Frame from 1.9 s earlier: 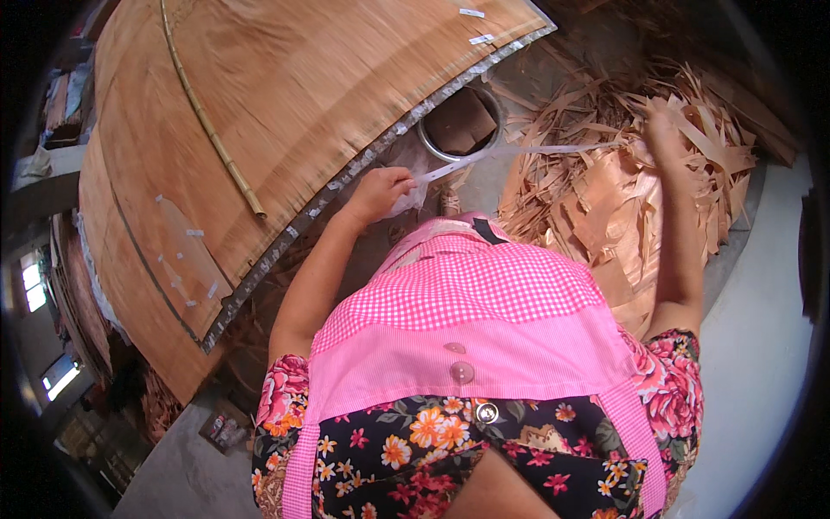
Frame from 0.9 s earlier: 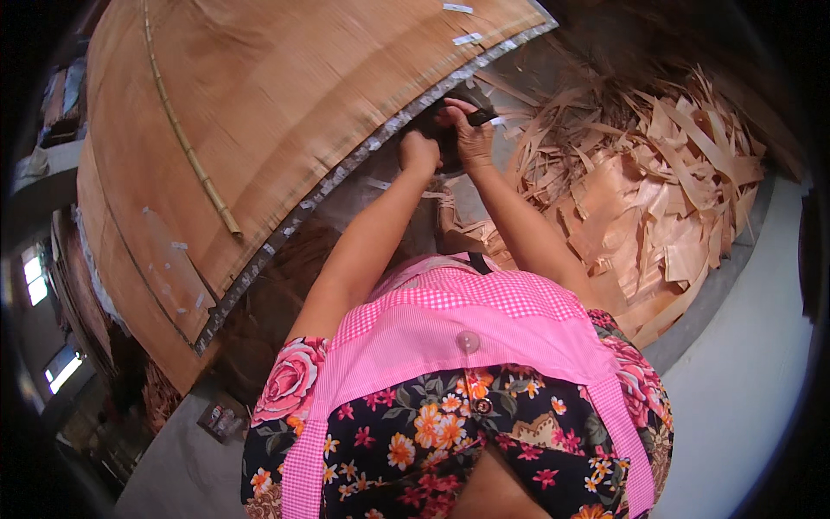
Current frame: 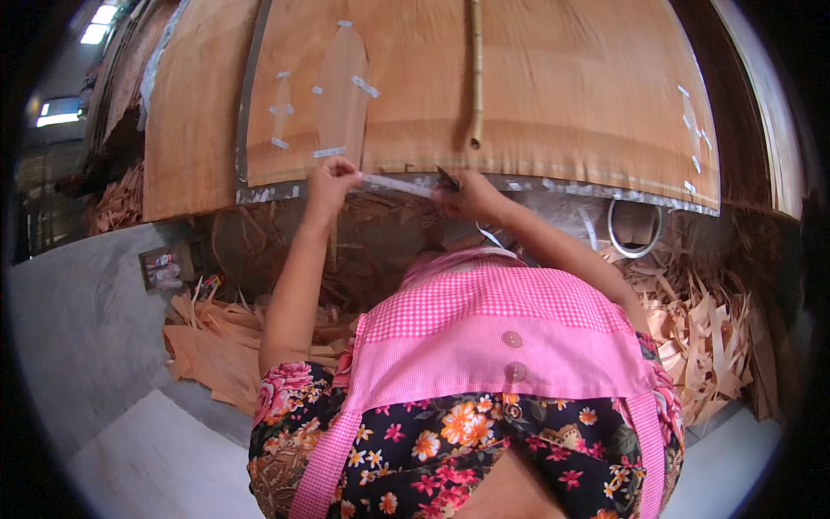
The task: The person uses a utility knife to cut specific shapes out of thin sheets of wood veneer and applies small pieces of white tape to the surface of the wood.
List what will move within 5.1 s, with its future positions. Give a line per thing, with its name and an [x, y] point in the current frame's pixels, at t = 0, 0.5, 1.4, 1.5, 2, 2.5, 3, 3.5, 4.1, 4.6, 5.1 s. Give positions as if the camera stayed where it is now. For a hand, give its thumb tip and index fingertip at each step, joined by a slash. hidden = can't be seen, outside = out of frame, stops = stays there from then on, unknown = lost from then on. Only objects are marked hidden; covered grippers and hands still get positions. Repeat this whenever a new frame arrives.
black utility knife: [447, 180] [427, 144] [466, 177] [495, 183] [557, 146] [627, 107] hidden hidden hidden [529, 377] [504, 457]
strip of white tape: [397, 186] [395, 158] [432, 174] [468, 171] [441, 192] [444, 48] [457, 75] stops
wide tapered veneer piece: hidden hidden hidden hidden hidden hidden hidden hidden hidden [565, 368] [550, 391]
large curled veneer sheet: hidden hidden hidden hidden hidden hidden [517, 411] [517, 411] [517, 411] [506, 414] [523, 477]
left hand: [362, 173]/[359, 171] [377, 124]/[362, 100] [392, 130]/[372, 104] [385, 138]/[369, 112] [373, 162]/[389, 164] [364, 42]/[360, 40] [401, 78]/[394, 48] [523, 105]/[526, 80] [536, 86]/[523, 69] [572, 60]/[570, 39] [579, 364]/[598, 355]
right hand: [435, 196]/[440, 197] [422, 162]/[429, 164] [449, 185]/[448, 186] [475, 185]/[472, 190] [502, 226]/[499, 217] [624, 111]/[622, 95] [422, 369]/[420, 368] [447, 363]/[443, 360] [442, 381]/[444, 377] [530, 390]/[534, 388] [508, 468]/[513, 467]

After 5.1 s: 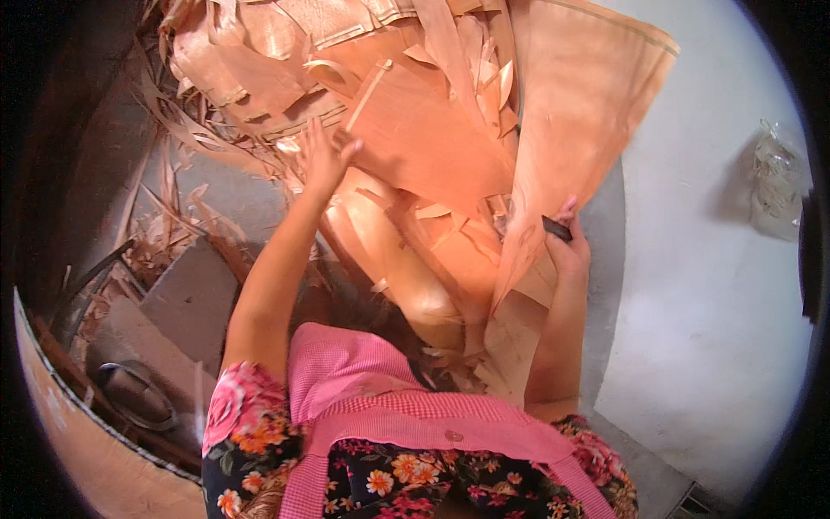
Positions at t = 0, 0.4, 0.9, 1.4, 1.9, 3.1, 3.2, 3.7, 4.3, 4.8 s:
black utility knife: [556, 228] [595, 238] [607, 252] [607, 255] [593, 234] [420, 308] [404, 313] [328, 485] [257, 451] [193, 405]
wide tapered veneer piece: [425, 136] [445, 121] outside outside hidden outside outside [274, 502] outside outside
large curled veneer sheet: [577, 117] [584, 151] [586, 163] [593, 168] [569, 163] [427, 85] stops
left hand: [356, 151]/[324, 123] [418, 116]/[409, 105] [173, 30]/[166, 21] unknown
right hand: [575, 214]/[572, 200] [606, 232]/[609, 218] [620, 243]/[625, 230] [619, 245]/[625, 233] [606, 228]/[610, 215] [407, 302]/[391, 299] [379, 310]/[364, 305] [313, 501]/[297, 487] [316, 488]/[294, 498] [203, 414]/[203, 409]

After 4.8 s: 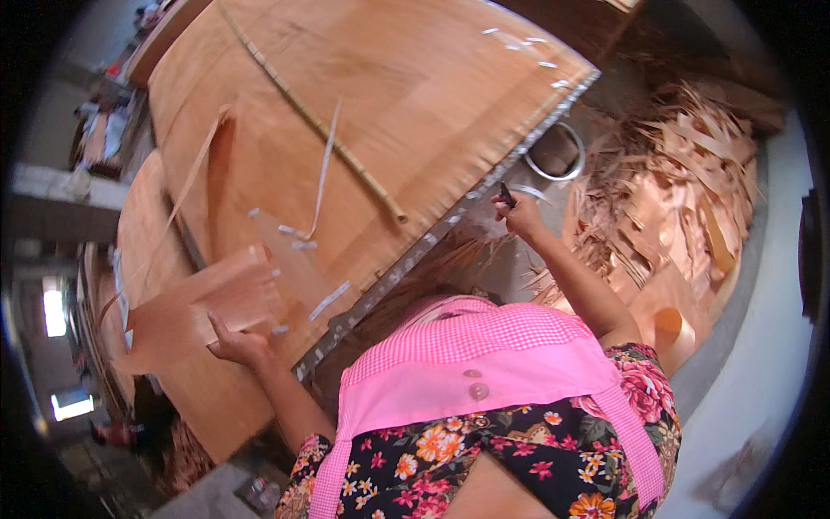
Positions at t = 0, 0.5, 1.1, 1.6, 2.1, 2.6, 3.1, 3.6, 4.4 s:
black utility knife: [507, 197] [312, 232] [310, 222] [653, 124] [546, 190] [428, 195] [441, 191] [424, 174] [507, 250]
strip of white tape: [324, 169] [320, 154] [289, 164] [619, 147] [503, 169] [408, 193] [426, 186] [413, 169] [490, 259]
wide tapered veneer piece: [205, 309] [237, 323] [279, 301] [239, 317] [260, 158] [287, 179] [264, 201] stops
left hand: [212, 312]/[205, 316] [258, 313]/[261, 302] [279, 307]/[277, 304] [223, 339]/[209, 342] [221, 189]/[213, 169] [290, 187]/[277, 166] [379, 168]/[380, 148] [403, 164]/[412, 145] [388, 147]/[391, 132]
right hand: [496, 205]/[494, 205] [323, 234]/[325, 225] [319, 220]/[316, 217] [643, 109]/[635, 83] [524, 174]/[521, 174] [428, 203]/[434, 205] [436, 200]/[439, 197] [410, 158]/[406, 165] [495, 263]/[495, 254]

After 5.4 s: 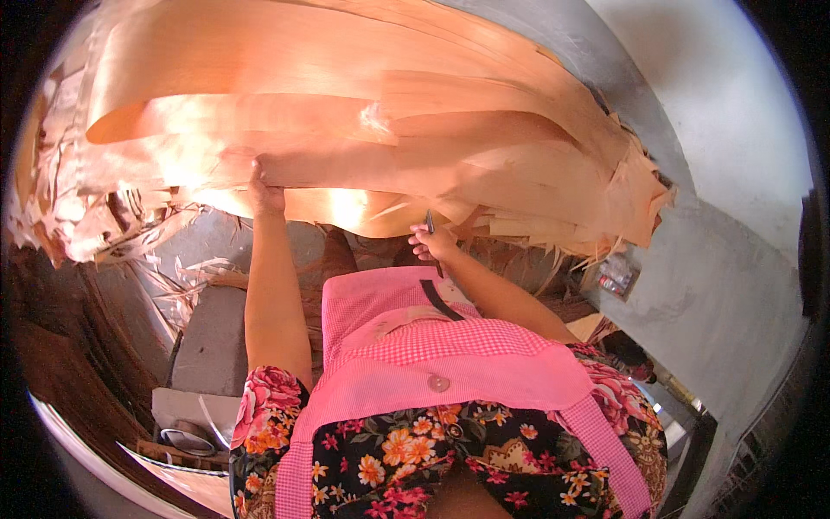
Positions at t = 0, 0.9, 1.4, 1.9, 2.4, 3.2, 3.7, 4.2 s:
black utility knife: [432, 236] [514, 163] [566, 194] [626, 193] [458, 374] [446, 435] [467, 433] [430, 437]
long veneer sheet: [383, 166] [492, 120] [537, 163] [459, 486] [459, 499] [396, 488] [393, 459] [399, 460]
left hand: [254, 162]/[264, 155] [435, 119]/[439, 70] [518, 172]/[515, 169] [520, 471]/[512, 474] [463, 504]/[457, 505] [390, 501]/[385, 504] [402, 462]/[389, 470] [398, 469]/[386, 476]
right hand: [420, 230]/[414, 227] [507, 142]/[508, 149] [577, 178]/[573, 184] [614, 182]/[608, 191] [428, 399]/[442, 395] [433, 443]/[434, 441] [450, 438]/[448, 435] [433, 434]/[423, 436]

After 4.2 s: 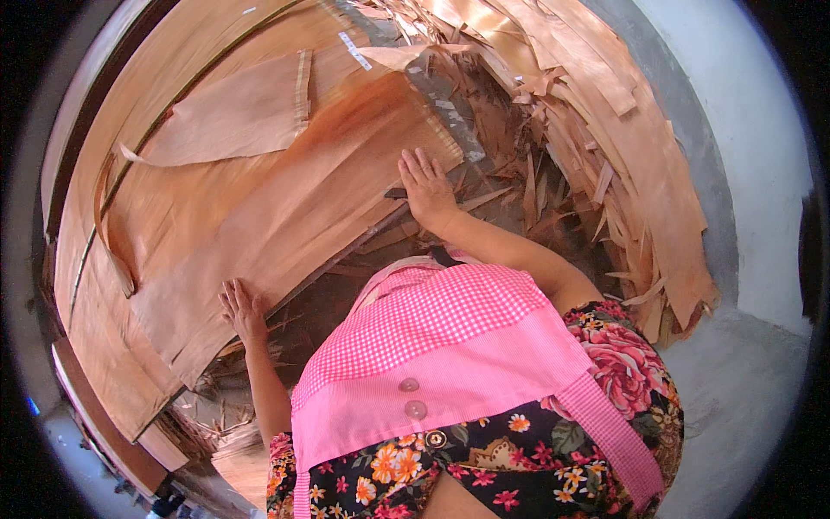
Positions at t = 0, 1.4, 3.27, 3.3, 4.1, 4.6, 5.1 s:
black utility knife: [399, 193] [278, 250] [262, 248] [262, 248] [504, 75] [342, 111] [271, 3]
long veneer sheet: [305, 214] [242, 269] [263, 249] [260, 247] [326, 212] [308, 225] [202, 208]
left hand: [259, 294]/[235, 280] [202, 353]/[190, 346] [216, 315]/[188, 305] [222, 307]/[193, 296] [238, 282]/[218, 272] [241, 273]/[211, 274] [254, 268]/[224, 265]
right hand: [412, 186]/[406, 160] [277, 260]/[273, 249] [258, 258]/[248, 256] [257, 259]/[248, 256] [497, 105]/[472, 97] [338, 120]/[336, 107] [264, 24]/[277, 11]

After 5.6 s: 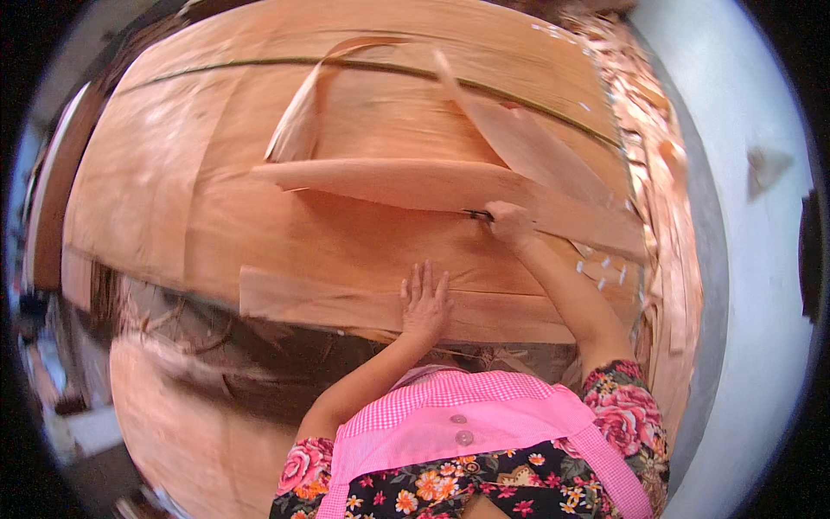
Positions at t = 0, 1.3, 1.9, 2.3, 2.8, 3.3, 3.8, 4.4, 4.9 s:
black utility knife: [482, 215] [464, 186] [606, 242] [654, 221] [613, 140] [661, 197] [707, 279] [492, 314] [490, 312]
strip of white tape: hidden [623, 149] [623, 149] [623, 149] [612, 151] [648, 200] [687, 269] [482, 294] [486, 294]
long veneer sheet: [447, 186] [485, 217] [532, 151] [561, 174] stops
left hand: [450, 300]/[444, 272] [415, 313]/[424, 303] [424, 304]/[431, 293] [409, 308]/[414, 296] [431, 316]/[412, 305] [438, 309]/[424, 293] [446, 297]/[436, 278] [458, 299]/[465, 280] [454, 295]/[464, 272]
right hand: [491, 215]/[487, 207] [466, 177]/[464, 172] [595, 243]/[596, 247] [646, 223]/[646, 220] [606, 149]/[611, 154] [631, 189]/[633, 187] [691, 272]/[689, 270] [479, 301]/[475, 305] [479, 300]/[473, 303]

